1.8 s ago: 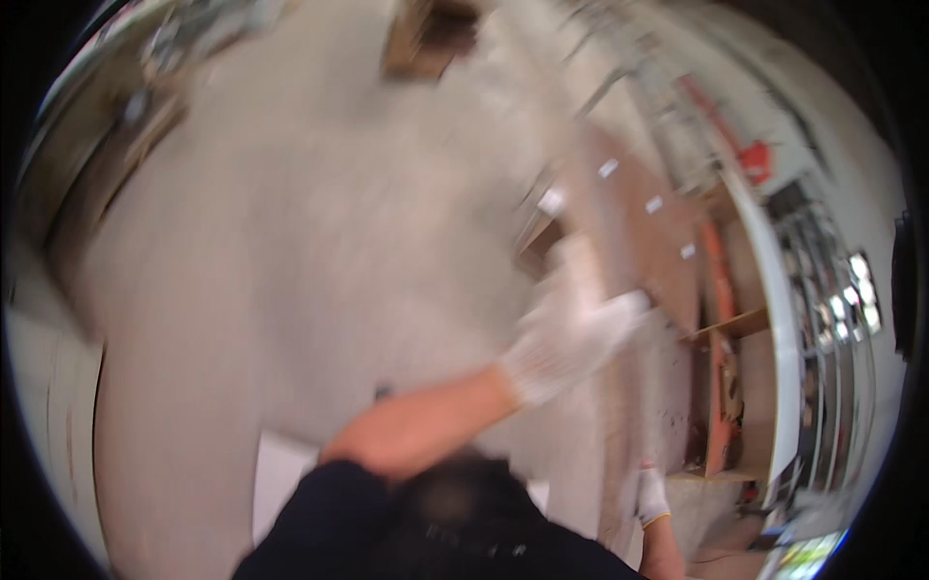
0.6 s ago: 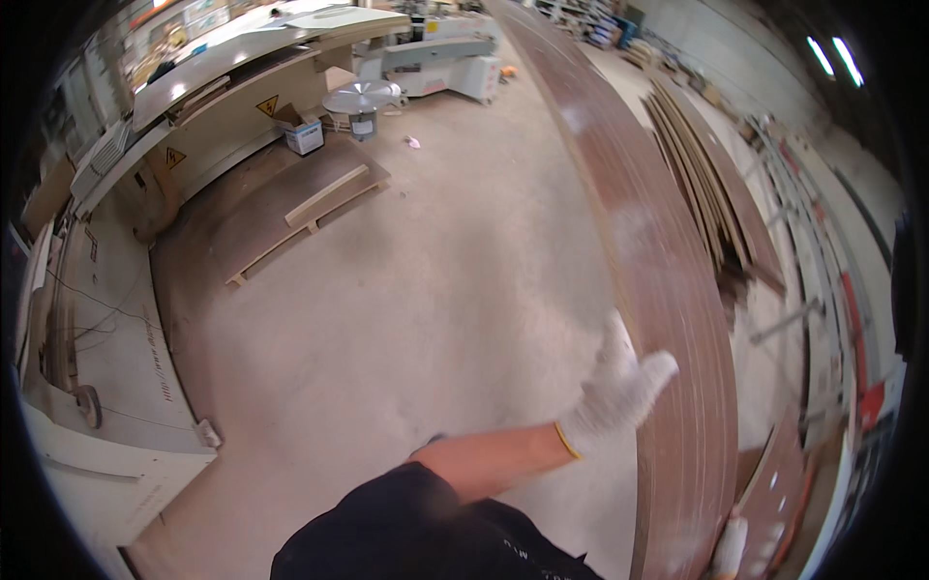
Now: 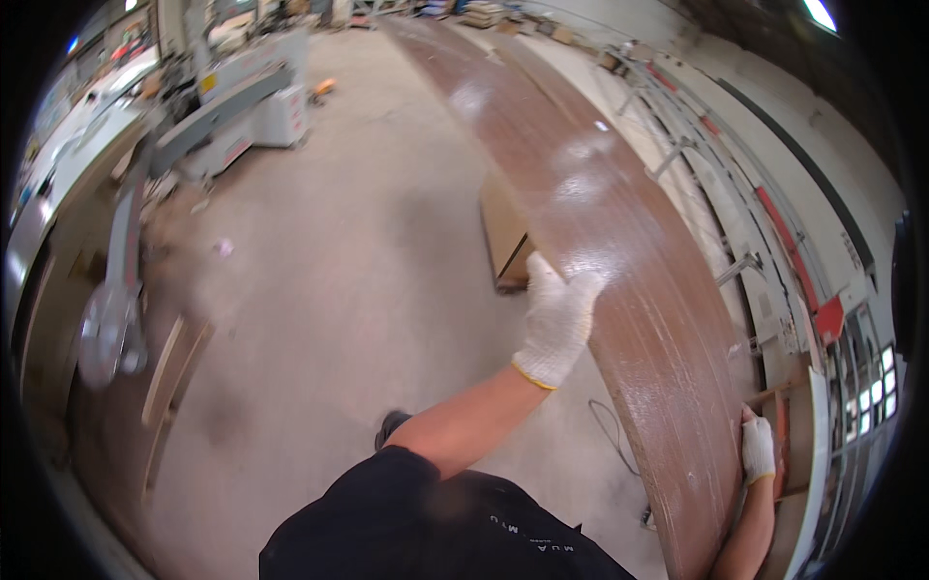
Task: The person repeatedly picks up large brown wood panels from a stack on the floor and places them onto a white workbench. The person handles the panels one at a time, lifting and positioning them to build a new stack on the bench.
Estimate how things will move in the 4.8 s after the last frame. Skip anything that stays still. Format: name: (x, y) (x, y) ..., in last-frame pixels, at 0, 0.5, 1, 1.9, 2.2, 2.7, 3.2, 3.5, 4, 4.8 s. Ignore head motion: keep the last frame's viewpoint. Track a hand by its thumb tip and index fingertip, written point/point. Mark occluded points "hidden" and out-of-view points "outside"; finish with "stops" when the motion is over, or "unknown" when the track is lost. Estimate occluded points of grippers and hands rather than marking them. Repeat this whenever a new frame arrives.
long brown wood panel: (624, 246) (599, 153) (587, 134) (602, 192) stops
left hand: (593, 277)/(570, 248) (568, 129)/(561, 138) (561, 102)/(554, 109) (604, 101)/(601, 97) (642, 274)/(658, 271) (612, 561)/(608, 551) outside outside (751, 570)/(746, 571) (805, 460)/(802, 459)
right hand: (747, 413)/(745, 425) (706, 246)/(710, 275) (671, 184)/(676, 205) (625, 226)/(639, 214) (549, 425)/(568, 425) outside outside outside outside (807, 463)/(807, 460)

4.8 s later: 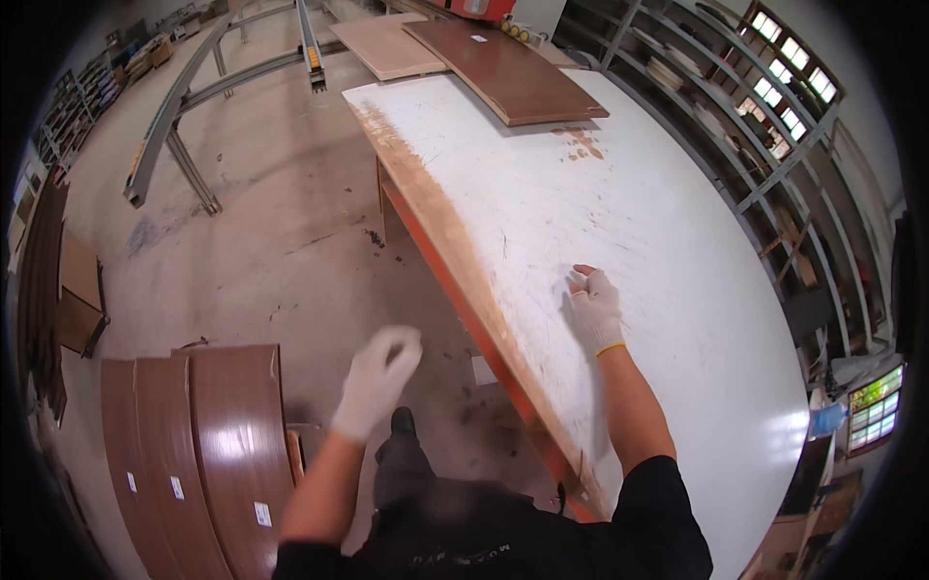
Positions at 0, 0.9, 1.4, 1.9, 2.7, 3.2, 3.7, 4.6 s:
wide brown labelled panel: (501, 70) (483, 70) (350, 200) (124, 378) (150, 494) (156, 483) (148, 475) (148, 475)
left hand: (417, 347)/(416, 339) (398, 166)/(407, 171) (244, 263)/(255, 256) (195, 527)/(221, 514) outside outside unknown
right hand: (579, 291)/(582, 277) (594, 148)/(579, 153) (533, 126)/(522, 125) (238, 200)/(216, 192) (170, 435)/(171, 431) (167, 440)/(167, 435) (222, 424)/(232, 418) (556, 110)/(549, 112)

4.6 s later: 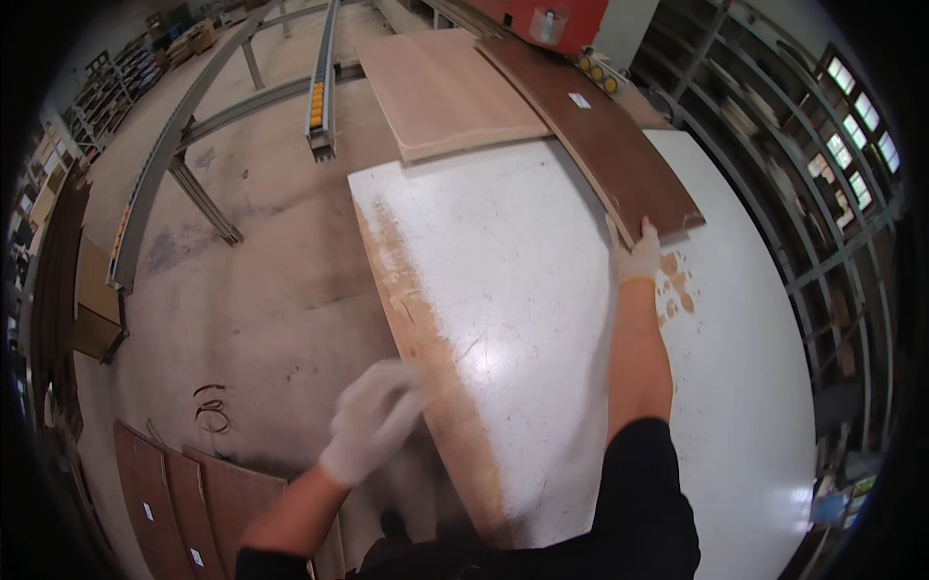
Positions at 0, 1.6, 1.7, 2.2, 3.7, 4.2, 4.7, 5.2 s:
narrow brown labelled panel: (598, 130) outside outside outside (245, 533) stops
brown edge banding strip: (211, 409) (211, 409) (211, 409) (211, 409) (211, 409) (241, 414) (205, 413) (598, 270)
left hand: (416, 400)/(416, 382) outside outside outside (219, 528)/(208, 539) (221, 523)/(202, 525) (217, 516)/(207, 523) (201, 438)/(195, 416)
right hand: (647, 219)/(636, 215) (320, 518)/(316, 514) (320, 523)/(317, 521) (324, 536)/(327, 533) (235, 438)/(232, 436) (257, 414)/(253, 413) (212, 411)/(202, 403) (784, 450)/(789, 449)

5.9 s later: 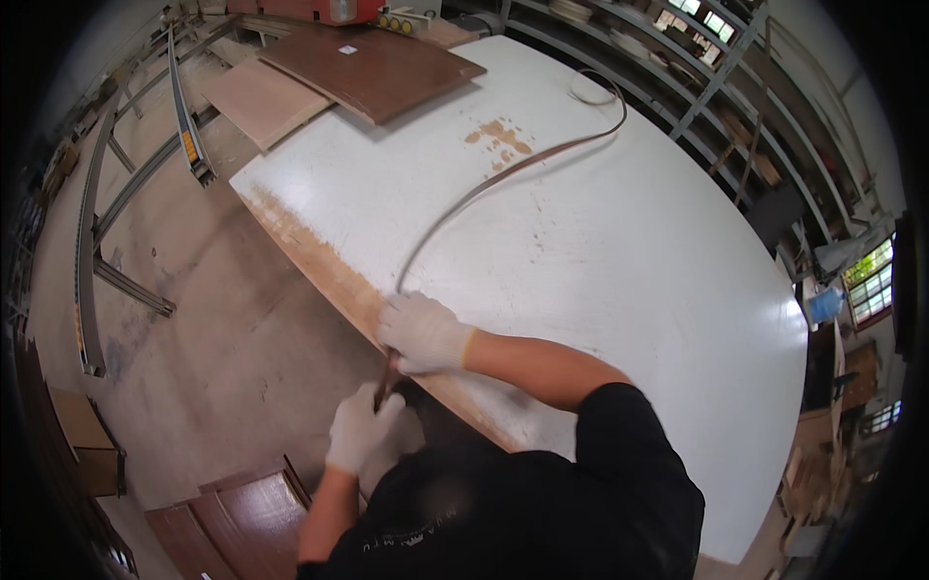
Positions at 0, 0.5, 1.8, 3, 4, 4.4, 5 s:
brown edge banding strip: (472, 196) (591, 73) hidden hidden hidden hidden hidden
wide brown labelled panel: (370, 68) (370, 68) (281, 375) outside (262, 557) stops
left hand: (398, 401)/(382, 392) (337, 297)/(326, 282) (255, 423)/(273, 424) outside (255, 516)/(247, 518) (258, 344)/(255, 344) (314, 137)/(331, 145)
right hand: (402, 353)/(402, 343) (566, 183)/(585, 159) (432, 157)/(417, 166) (337, 517)/(332, 513) (390, 285)/(385, 262) (378, 310)/(375, 285) (385, 313)/(384, 278)

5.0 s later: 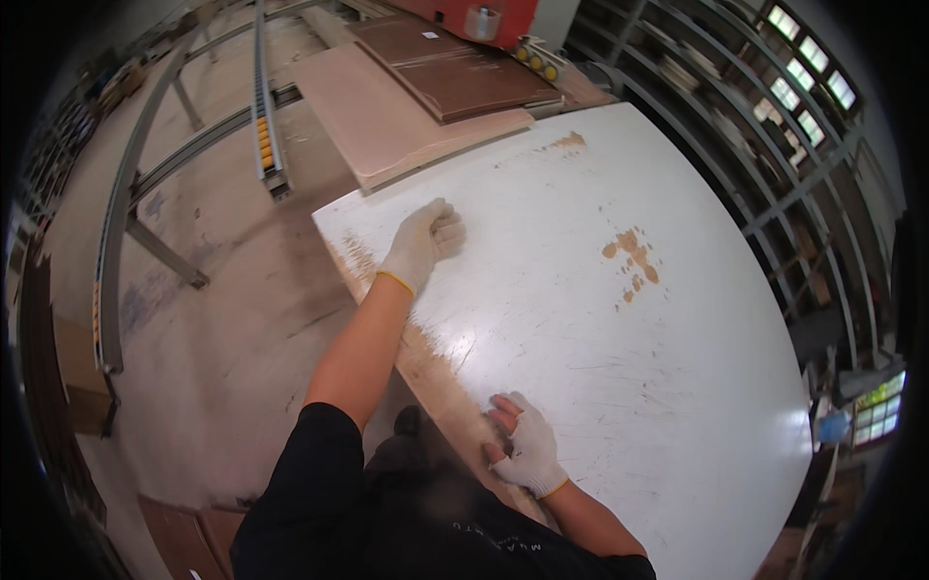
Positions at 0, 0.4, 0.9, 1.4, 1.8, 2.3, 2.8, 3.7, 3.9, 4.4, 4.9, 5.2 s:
wide scuffed brown panel: (450, 65) (472, 87) (504, 129) (474, 254) (379, 320) (205, 534) outside outside outside stops
left hand: (438, 201)/(452, 212) (475, 148)/(481, 162) (496, 217)/(496, 209) (274, 374)/(294, 342) (280, 448)/(286, 428) (246, 571)/(256, 552) outside outside outside outside outside outside
right hand: (490, 444)/(495, 406) (497, 449)/(510, 408) (611, 368)/(593, 357) (567, 220)/(550, 211) (483, 302)/(483, 275) (350, 533)/(333, 477) (279, 551)/(264, 542) (229, 579)/(226, 572) outside/(250, 578) (193, 480)/(190, 462) (196, 477)/(201, 473) (186, 481)/(188, 472)

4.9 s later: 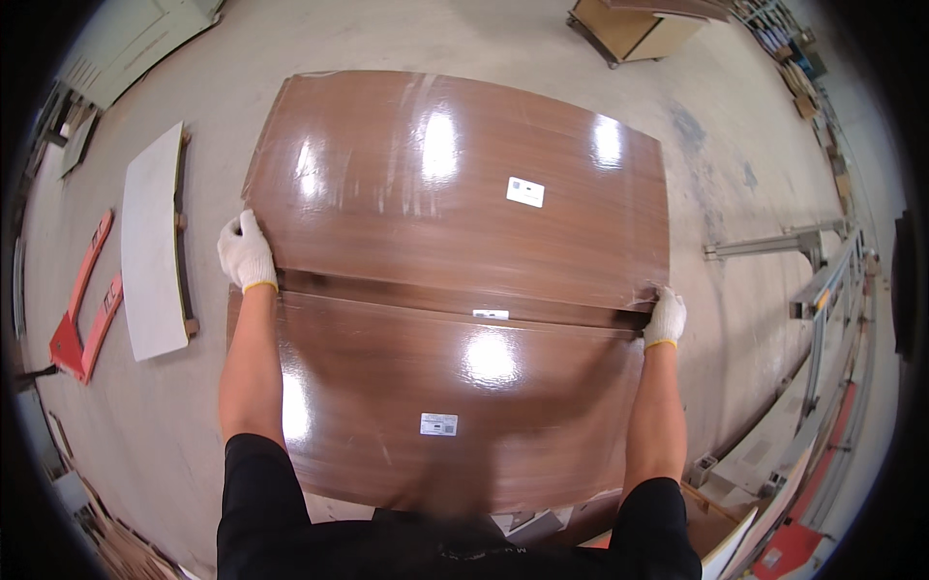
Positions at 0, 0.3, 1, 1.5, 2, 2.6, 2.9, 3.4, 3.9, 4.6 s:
wide scuffed brown panel: (464, 181) (463, 168) (470, 179) (489, 126) stops
narrow brown labelled panel: hidden hidden hidden hidden (769, 575) (769, 575) outside outside outside (481, 418)
left hand: (245, 211)/(240, 221) (261, 183)/(242, 193) (311, 208)/(281, 191) (365, 385)/(336, 364) (700, 537)/(712, 524) (706, 577)/(697, 573) outside (690, 563)/(685, 564) (715, 523)/(703, 510) (217, 309)/(223, 325)
right hand: (659, 289)/(652, 288) (661, 270)/(660, 270) (641, 303)/(668, 284) (639, 519)/(664, 503) outside/(659, 579) outside outside outside outside/(695, 575) (605, 418)/(602, 407)

